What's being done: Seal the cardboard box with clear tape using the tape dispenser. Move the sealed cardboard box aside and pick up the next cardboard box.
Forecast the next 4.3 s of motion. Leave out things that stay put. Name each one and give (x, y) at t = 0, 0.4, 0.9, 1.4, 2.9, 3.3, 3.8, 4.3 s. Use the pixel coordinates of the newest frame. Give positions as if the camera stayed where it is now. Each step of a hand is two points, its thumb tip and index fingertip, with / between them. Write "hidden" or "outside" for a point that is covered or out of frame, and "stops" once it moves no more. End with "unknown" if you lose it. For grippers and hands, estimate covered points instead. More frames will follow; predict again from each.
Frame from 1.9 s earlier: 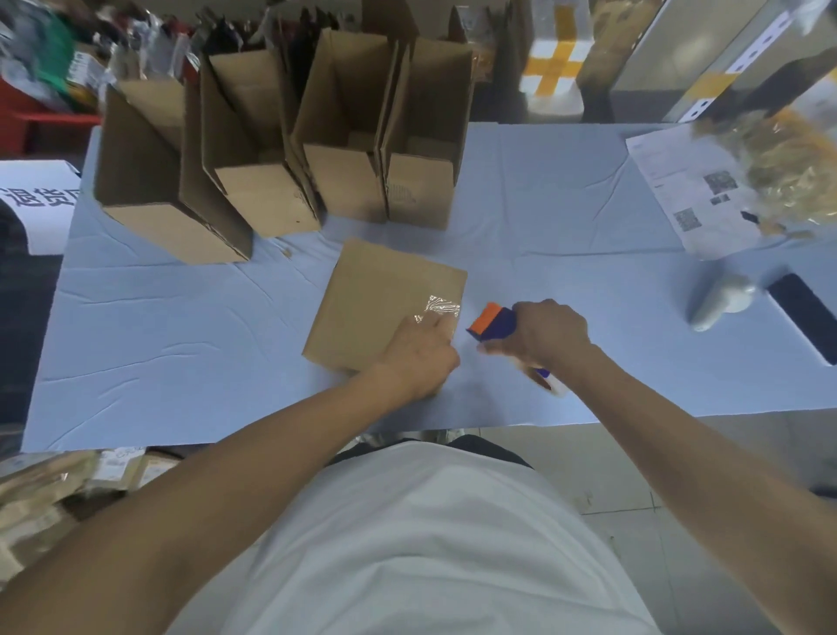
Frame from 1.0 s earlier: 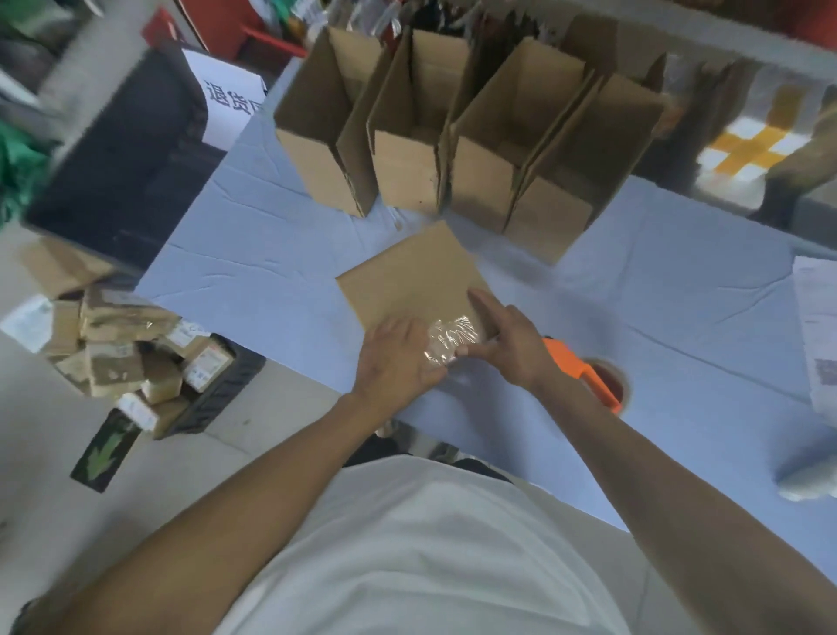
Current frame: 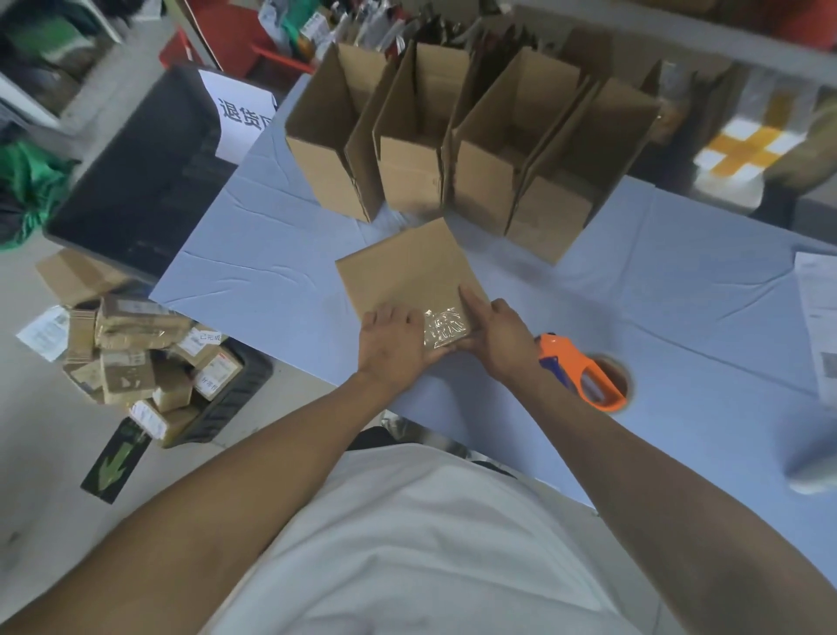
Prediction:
brown cardboard box: (411, 288) (413, 290) (419, 307) (258, 242) (244, 161) (232, 154) stops
brown cardboard box: (337, 131) (337, 131) (337, 131) (337, 131) (337, 131) (346, 121) (355, 223) (400, 305)
left hand: (454, 347)/(407, 329) (442, 318)/(410, 302) (391, 290)/(358, 278) (190, 219)/(161, 188) (192, 123)/(189, 61) (276, 177)/(308, 142) (316, 264)/(321, 260) (355, 243)/(364, 220)
right hand: (452, 339)/(465, 286) (463, 339)/(476, 293) (428, 318)/(466, 286) (268, 232)/(288, 179) (295, 176)/(315, 122) (322, 181)/(339, 162) (351, 261)/(369, 254) (454, 333)/(458, 329)

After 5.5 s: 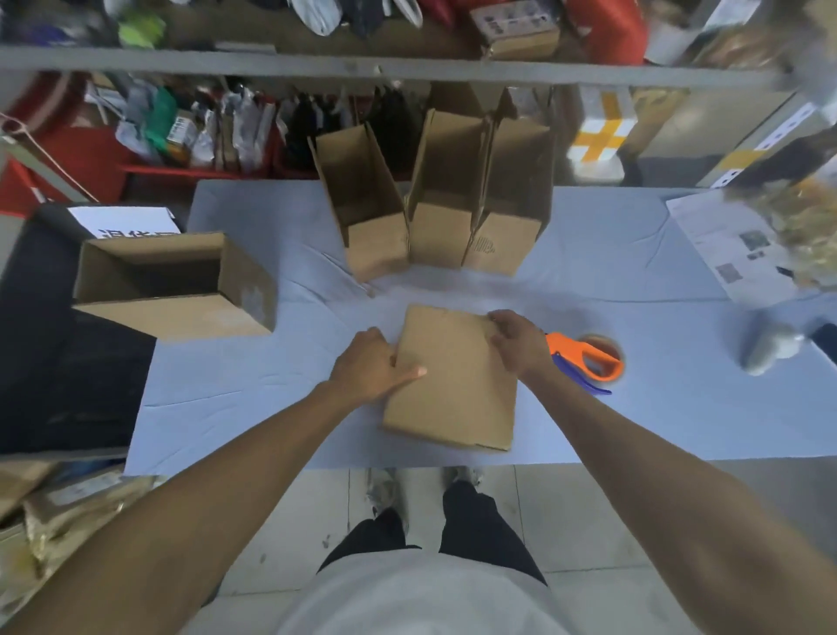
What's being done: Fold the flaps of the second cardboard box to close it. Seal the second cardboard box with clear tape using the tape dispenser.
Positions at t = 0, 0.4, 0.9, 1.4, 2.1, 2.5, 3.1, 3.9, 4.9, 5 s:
orange and blue tape dispenser: (585, 360) (585, 360) (585, 360) (585, 360) (585, 360) (585, 360) (577, 348) (583, 346) (608, 369) (607, 368)
brown cardboard box: (454, 377) (472, 384) (490, 383) (488, 375) (491, 377) (460, 347) (489, 354) (496, 357) stops
left hand: (425, 369)/(383, 372) (473, 367)/(451, 317) (496, 340)/(466, 318) (464, 313)/(458, 323) (496, 355)/(474, 312) (490, 344)/(482, 305) (529, 360)/(521, 321) (555, 325)/(562, 325) (528, 338)/(526, 340) (530, 338)/(532, 342)
right hand: (496, 338)/(487, 318) (495, 335)/(484, 321) (493, 329)/(492, 319) (489, 316)/(504, 322) (501, 322)/(493, 322) (523, 358)/(512, 343) (607, 353)/(600, 319) (596, 367)/(598, 335) (631, 391)/(623, 358) (628, 389)/(623, 357)

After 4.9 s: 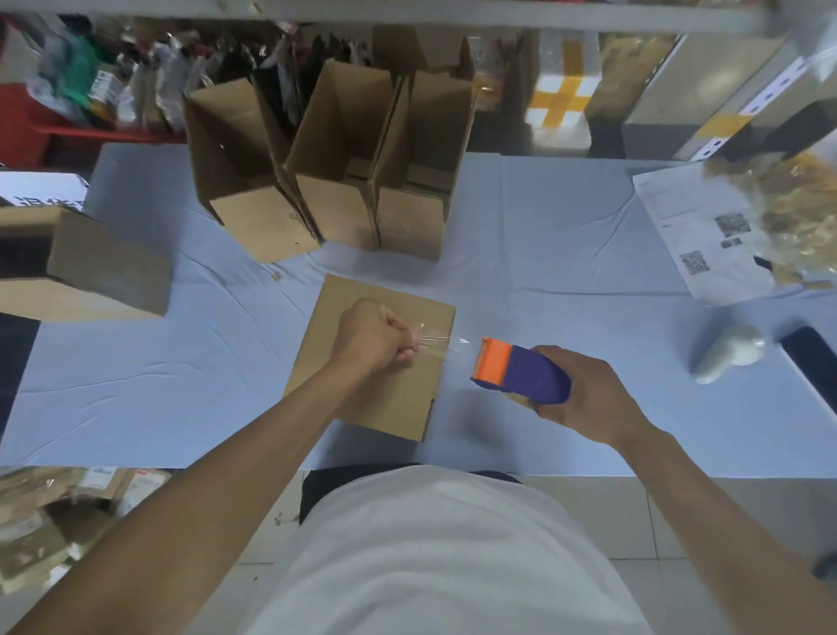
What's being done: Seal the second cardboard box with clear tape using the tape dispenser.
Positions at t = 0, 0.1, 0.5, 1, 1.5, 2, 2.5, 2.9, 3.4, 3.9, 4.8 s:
orange and blue tape dispenser: (523, 373) (522, 372) (511, 368) (484, 361) (512, 357) (506, 376) (499, 373) (510, 397) (495, 392) (498, 401) (482, 388)
left hand: (415, 339)/(411, 341) (416, 339)/(415, 344) (411, 329)/(402, 324) (451, 332)/(420, 340) (450, 345)/(448, 341) (455, 345)/(464, 357) (449, 346)/(451, 350) (396, 351)/(389, 362) (382, 337)/(381, 337) (447, 384)/(439, 382) (423, 377)/(423, 385)
right hand: (528, 405)/(524, 366) (525, 402)/(524, 365) (510, 396)/(515, 365) (488, 386)/(494, 356) (520, 379)/(527, 356) (509, 411)/(510, 363) (499, 409)/(498, 359) (514, 425)/(509, 384) (510, 422)/(501, 386) (505, 417)/(504, 395) (485, 422)/(485, 372)

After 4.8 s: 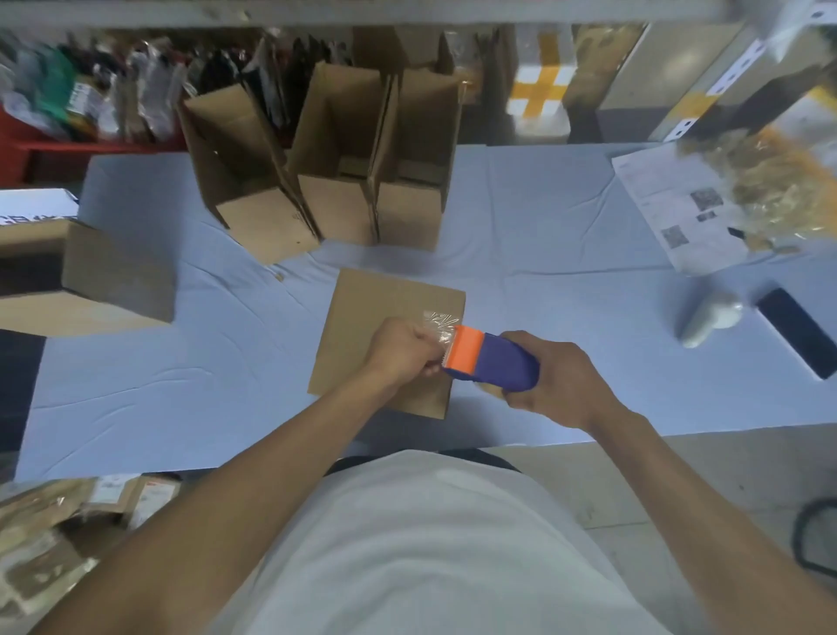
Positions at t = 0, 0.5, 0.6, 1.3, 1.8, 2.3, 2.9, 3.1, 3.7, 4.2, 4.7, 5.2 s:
orange and blue tape dispenser: (494, 361) (535, 373) (533, 373) (492, 370) (510, 330) (518, 334) stops
brown cardboard box: (387, 342) (390, 342) (390, 342) (391, 341) (387, 335) (348, 322) (347, 404) (359, 416) (359, 405) (352, 381) (356, 351) (366, 352)
left hand: (436, 357)/(437, 365) (422, 347)/(416, 350) (423, 347)/(416, 352) (444, 357)/(448, 351) (450, 374)/(447, 374) (410, 393)/(393, 364) (345, 348)/(350, 349) (340, 357)/(348, 360) (351, 358)/(342, 363) (389, 435)/(370, 325) (310, 305)/(308, 326) (374, 352)/(347, 290)
right hand: (498, 394)/(494, 347) (532, 401)/(533, 362) (536, 401)/(532, 359) (508, 392)/(504, 366) (508, 355)/(510, 327) (409, 354)/(390, 307) (356, 347)/(351, 354) (367, 357)/(367, 368) (365, 356)/(364, 354) (382, 320)/(371, 320) (415, 344)/(435, 293) (412, 351)/(426, 297)

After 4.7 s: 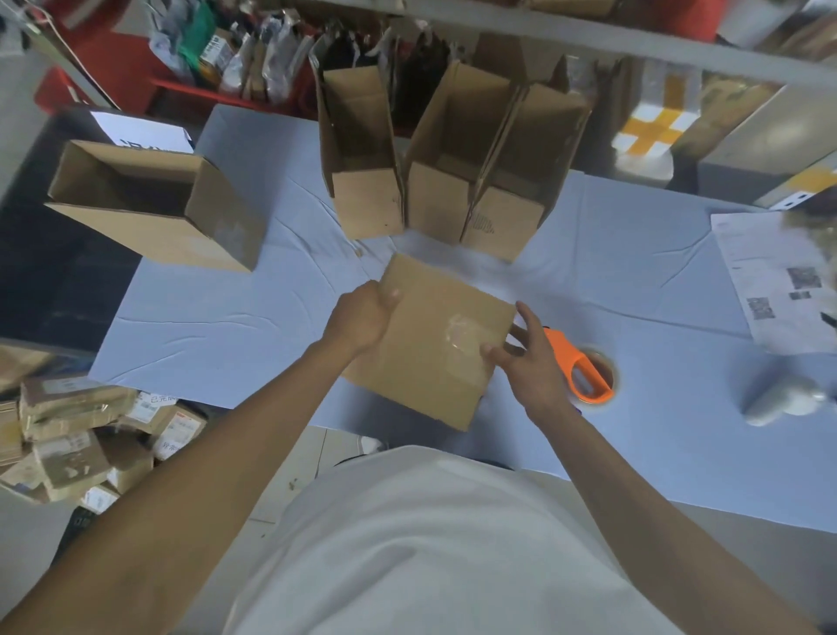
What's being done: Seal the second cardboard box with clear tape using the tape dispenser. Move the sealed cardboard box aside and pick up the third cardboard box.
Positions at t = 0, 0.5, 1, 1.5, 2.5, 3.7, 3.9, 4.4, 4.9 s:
brown cardboard box: (429, 340) (436, 344) (448, 361) (442, 381) (456, 357) (169, 307) (153, 301) (115, 297) (115, 297)
left hand: (397, 287)/(386, 305) (443, 346)/(430, 280) (462, 327)/(427, 277) (453, 338)/(432, 301) (425, 320)/(385, 316) (49, 334)/(34, 295) (49, 343)/(35, 292) (189, 265)/(178, 187) (342, 187)/(351, 168)
right hand: (486, 348)/(515, 305) (480, 355)/(504, 306) (489, 322)/(483, 307) (453, 332)/(455, 312) (480, 352)/(527, 339) (161, 336)/(183, 310) (143, 355)/(169, 321) (285, 306)/(323, 250) (371, 241)/(403, 210)

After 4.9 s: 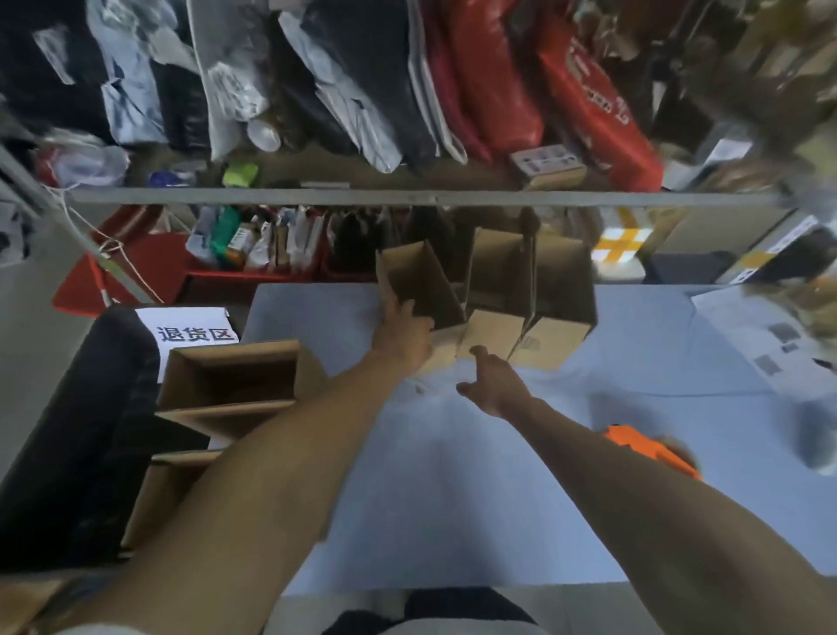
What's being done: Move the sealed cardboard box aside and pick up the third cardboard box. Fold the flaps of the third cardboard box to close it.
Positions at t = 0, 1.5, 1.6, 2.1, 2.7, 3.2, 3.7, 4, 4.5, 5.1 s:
brown cardboard box: (421, 301) (471, 392) (485, 400) (534, 426) (508, 446) (512, 434) (542, 473) (551, 503) (550, 498) (546, 480)
left hand: (430, 342)/(429, 325) (472, 447)/(461, 417) (485, 458)/(478, 421) (539, 415)/(528, 358) (521, 486)/(528, 402) (564, 435)/(504, 380) (563, 462)/(528, 401) (562, 466)/(534, 434) (541, 420)/(544, 425) (578, 454)/(578, 407)
right hand: (458, 383)/(474, 348) (515, 420)/(521, 428) (522, 414)/(532, 431) (606, 447)/(581, 423) (565, 504)/(577, 450) (575, 416)/(554, 398) (567, 431)/(555, 409) (569, 443)/(569, 449) (570, 422)/(563, 427) (597, 434)/(597, 439)

